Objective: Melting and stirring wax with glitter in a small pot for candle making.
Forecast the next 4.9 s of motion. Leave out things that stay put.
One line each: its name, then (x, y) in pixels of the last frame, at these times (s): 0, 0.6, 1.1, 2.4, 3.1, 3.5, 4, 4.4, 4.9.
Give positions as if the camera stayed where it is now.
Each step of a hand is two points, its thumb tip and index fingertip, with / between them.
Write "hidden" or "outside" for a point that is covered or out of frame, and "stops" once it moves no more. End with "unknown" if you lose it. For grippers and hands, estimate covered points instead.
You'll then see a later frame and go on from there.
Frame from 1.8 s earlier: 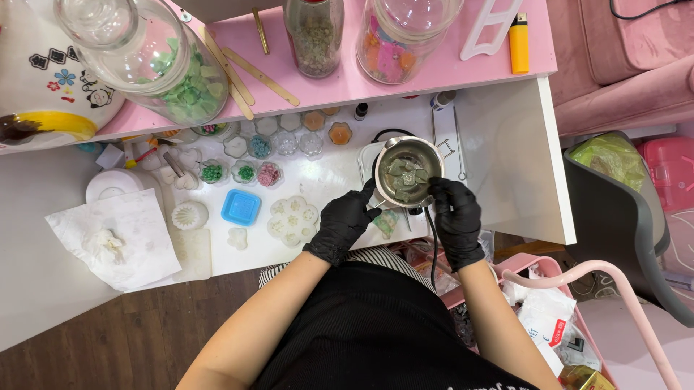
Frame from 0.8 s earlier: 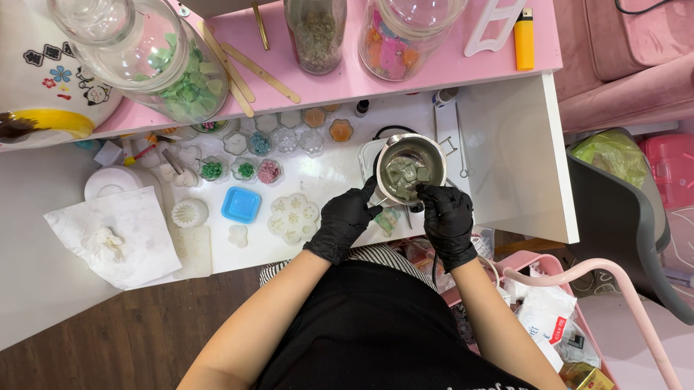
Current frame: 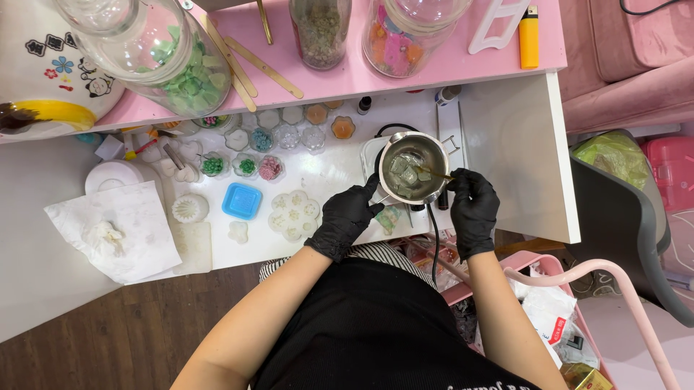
gold stirring spoon: (438, 174) (439, 183) (424, 198) (432, 189) (430, 189) (423, 187) (420, 186) (423, 184) (420, 174)
right hand: (461, 177)/(459, 172) (463, 175)/(459, 173) (436, 210)/(424, 201) (447, 197)/(441, 184) (439, 199)/(432, 188) (429, 197)/(424, 187) (430, 196)/(420, 185) (430, 194)/(424, 184) (436, 188)/(422, 177)

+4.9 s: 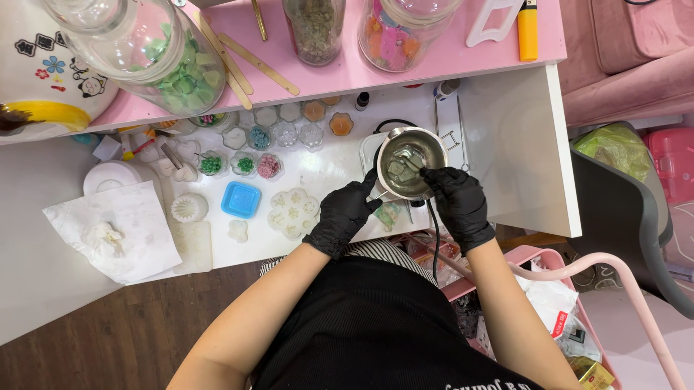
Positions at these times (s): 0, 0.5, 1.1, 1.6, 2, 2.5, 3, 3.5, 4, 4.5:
gold stirring spoon: (420, 169) (423, 168) (434, 185) (429, 190) (437, 174) (432, 184) (430, 183) (423, 185) (434, 168) (428, 172)
left hand: (378, 203)/(375, 169) (378, 204)/(375, 170) (378, 203)/(374, 171) (378, 203)/(375, 171) (379, 204)/(374, 169) (378, 202)/(375, 169) (378, 202)/(375, 170) (378, 203)/(374, 169) (370, 210)/(364, 170) (289, 203)/(279, 184)
right hand: (436, 183)/(422, 172) (437, 182)/(425, 169) (447, 182)/(442, 176) (452, 196)/(435, 188) (449, 176)/(442, 168) (450, 188)/(435, 176) (444, 190)/(435, 180) (438, 193)/(428, 182) (448, 180)/(438, 167) (461, 192)/(502, 171)

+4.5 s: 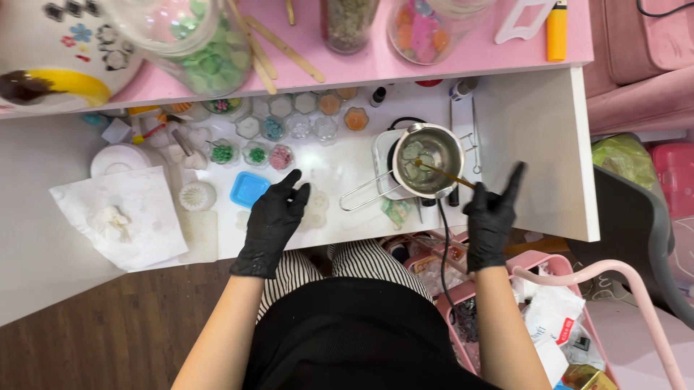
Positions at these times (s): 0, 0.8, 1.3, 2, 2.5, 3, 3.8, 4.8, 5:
gold stirring spoon: (447, 175) (447, 175) (447, 175) (447, 175) (440, 175) (427, 166) (436, 170) (429, 154) (441, 169)
left hand: (308, 191)/(299, 173) (225, 212)/(235, 196) unknown
right hand: (478, 186)/(520, 167) (390, 312)/(393, 309) (397, 290)/(400, 287) (396, 238)/(400, 228) (480, 160)/(480, 148) (453, 145)/(449, 137) (462, 161)/(454, 157) (456, 166)/(450, 160) (473, 171)/(464, 167)

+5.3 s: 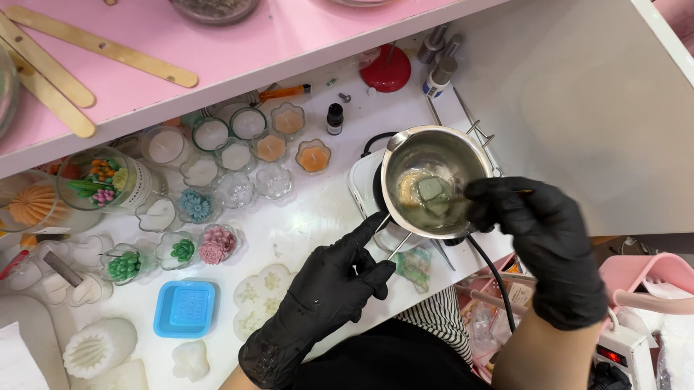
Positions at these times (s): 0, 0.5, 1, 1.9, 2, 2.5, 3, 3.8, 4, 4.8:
gold stirring spoon: (468, 198) (480, 202) (474, 171) (457, 201) (453, 200) (460, 198) (451, 197) (458, 202) (472, 185) (484, 189)
right hand: (506, 196)/(488, 185) (520, 195)/(503, 184) (514, 175)/(492, 166) (490, 205)/(480, 191) (475, 210)/(466, 195) (478, 202)/(470, 193) (477, 208)/(462, 193) (475, 207)/(466, 196) (497, 191)/(487, 184) (511, 183)/(500, 179)

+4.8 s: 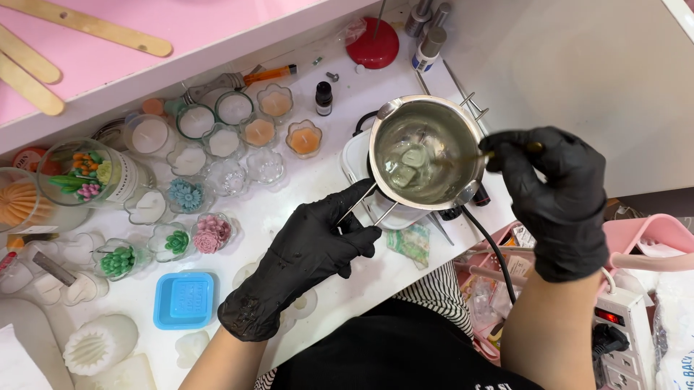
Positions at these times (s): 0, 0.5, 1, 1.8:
gold stirring spoon: (475, 157) (465, 170) (452, 195) (463, 171)
right hand: (502, 150)/(491, 147) (499, 171)/(490, 162) (471, 188)/(465, 181) (484, 170)/(480, 166)

